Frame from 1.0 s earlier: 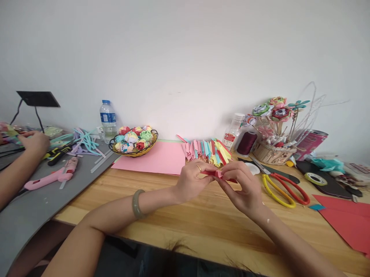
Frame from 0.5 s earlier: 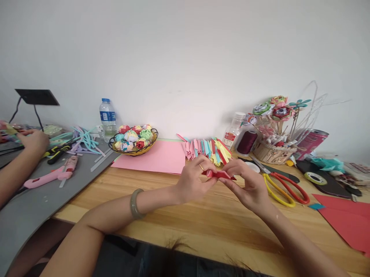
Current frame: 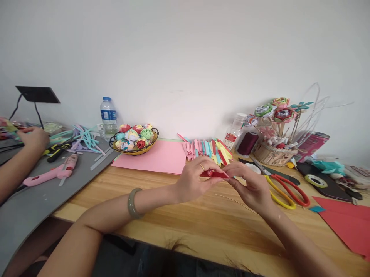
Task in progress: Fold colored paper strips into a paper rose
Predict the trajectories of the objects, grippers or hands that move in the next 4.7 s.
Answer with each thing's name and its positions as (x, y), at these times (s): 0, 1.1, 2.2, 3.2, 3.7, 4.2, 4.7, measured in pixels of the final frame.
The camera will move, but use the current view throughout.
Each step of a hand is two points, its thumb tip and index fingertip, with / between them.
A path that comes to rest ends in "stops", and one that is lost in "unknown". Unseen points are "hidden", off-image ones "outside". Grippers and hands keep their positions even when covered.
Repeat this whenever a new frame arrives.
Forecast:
red and pink folded paper flower: (215, 174) (216, 187) (212, 191) (212, 187) (210, 189) stops
left hand: (223, 179)/(223, 173) (221, 182)/(217, 176) (211, 183)/(214, 180) (214, 179)/(211, 174) (214, 181)/(210, 176) (212, 179)/(209, 176) (208, 177)/(209, 179)
right hand: (226, 178)/(225, 179) (221, 176)/(222, 178) (215, 182)/(216, 180) (214, 176)/(212, 175) (213, 179)/(215, 178) (213, 179)/(217, 179) (214, 180)/(211, 180)

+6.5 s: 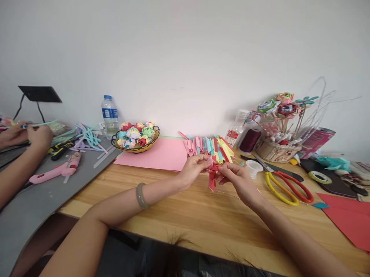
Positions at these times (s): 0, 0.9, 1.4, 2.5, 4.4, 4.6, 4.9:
left hand: (214, 161)/(212, 163) (208, 157)/(208, 162) (214, 171)/(219, 170) (216, 164)/(213, 170) (229, 192)/(234, 186) (244, 237)/(250, 236) (238, 228)/(245, 226)
right hand: (218, 166)/(219, 177) (221, 173)/(222, 182) (216, 174)/(216, 170) (217, 175)/(215, 173) (215, 171)/(214, 171) stops

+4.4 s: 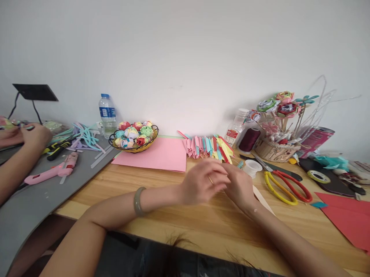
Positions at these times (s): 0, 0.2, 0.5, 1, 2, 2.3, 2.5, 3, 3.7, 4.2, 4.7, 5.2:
red and pink folded paper flower: hidden (211, 174) (211, 173) (213, 170) (211, 171) (211, 170) (213, 169) (213, 170) (214, 170) (210, 177) (212, 181) (212, 186)
left hand: (228, 192)/(233, 186) (243, 237)/(249, 237) (238, 228)/(244, 227) (213, 169)/(212, 165) (210, 167)/(213, 161) (209, 167)/(214, 163) (210, 167)/(213, 165) (211, 168)/(213, 166) (211, 170)/(215, 170) (211, 177)/(211, 177) (213, 179)/(211, 173) (213, 179)/(213, 176)
right hand: (215, 170)/(213, 171) (213, 171)/(213, 172) (212, 172)/(214, 171) (214, 169)/(214, 166) (213, 167)/(213, 163) (214, 169)/(215, 165) (216, 169)/(217, 166) (216, 172)/(215, 168) (218, 173)/(216, 172) (214, 177)/(216, 179) (212, 173)/(217, 175) (212, 179)/(214, 176)

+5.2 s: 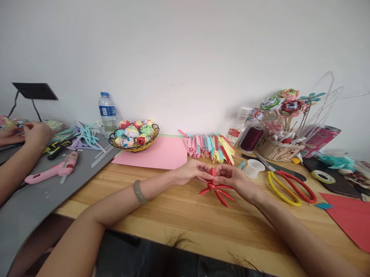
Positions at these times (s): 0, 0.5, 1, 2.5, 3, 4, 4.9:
red and pink folded paper flower: (213, 186) (212, 189) (211, 190) (216, 176) (215, 166) (214, 169) (211, 170)
left hand: (215, 179)/(214, 176) (214, 186)/(212, 181) (212, 186)/(209, 179) (216, 172)/(213, 170) (213, 168)/(212, 168) (206, 168)/(209, 170) (206, 171)/(207, 172)
right hand: (213, 179)/(215, 176) (212, 182)/(212, 181) (210, 184)/(213, 183) (225, 173)/(222, 177) (225, 167)/(222, 162) (221, 168)/(220, 166) (216, 174)/(209, 168)

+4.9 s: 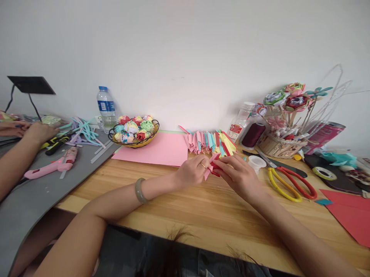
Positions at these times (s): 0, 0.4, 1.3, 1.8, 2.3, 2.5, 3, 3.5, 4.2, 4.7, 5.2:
left hand: (207, 167)/(208, 168) (209, 170)/(210, 173) (211, 179)/(212, 180) (209, 166)/(210, 167) (213, 162)/(209, 160) (214, 162)/(208, 160) (213, 162)/(207, 160) (207, 161)/(205, 157) (218, 170)/(216, 167) (216, 167)/(215, 164) (215, 167)/(215, 165)
right hand: (217, 170)/(211, 164) (217, 170)/(215, 166) (217, 167)/(216, 171) (221, 162)/(219, 165) (224, 164)/(216, 160) (224, 165)/(217, 165) (222, 168)/(220, 172) (222, 159)/(220, 154) (220, 166)/(218, 166) (218, 166)/(213, 162) (217, 166)/(212, 161)

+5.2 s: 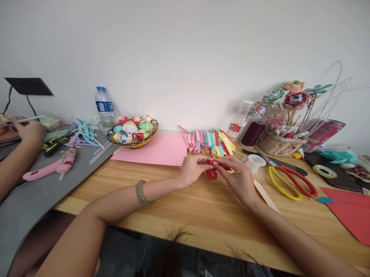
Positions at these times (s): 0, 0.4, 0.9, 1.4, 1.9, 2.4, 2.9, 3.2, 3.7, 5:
red and pink folded paper flower: (212, 168) (211, 167) (212, 168) (212, 169) (212, 171) (212, 172) (212, 175) (212, 176) (212, 177) (212, 173)
left hand: (214, 166)/(214, 164) (213, 166)/(213, 163) (214, 167)/(213, 164) (217, 167)/(217, 164) (217, 170)/(209, 164) (217, 169)/(210, 165) (213, 174)/(210, 168) (215, 175)/(212, 170) (214, 176)/(213, 172) (213, 170)/(208, 167)
right hand: (216, 165)/(212, 161) (216, 165)/(212, 162) (215, 165)/(212, 164) (215, 167)/(220, 169) (215, 167)/(215, 168) (215, 167)/(213, 167) (213, 168)/(212, 169) (214, 171)/(212, 170) (216, 176)/(211, 176) (212, 168)/(214, 168)

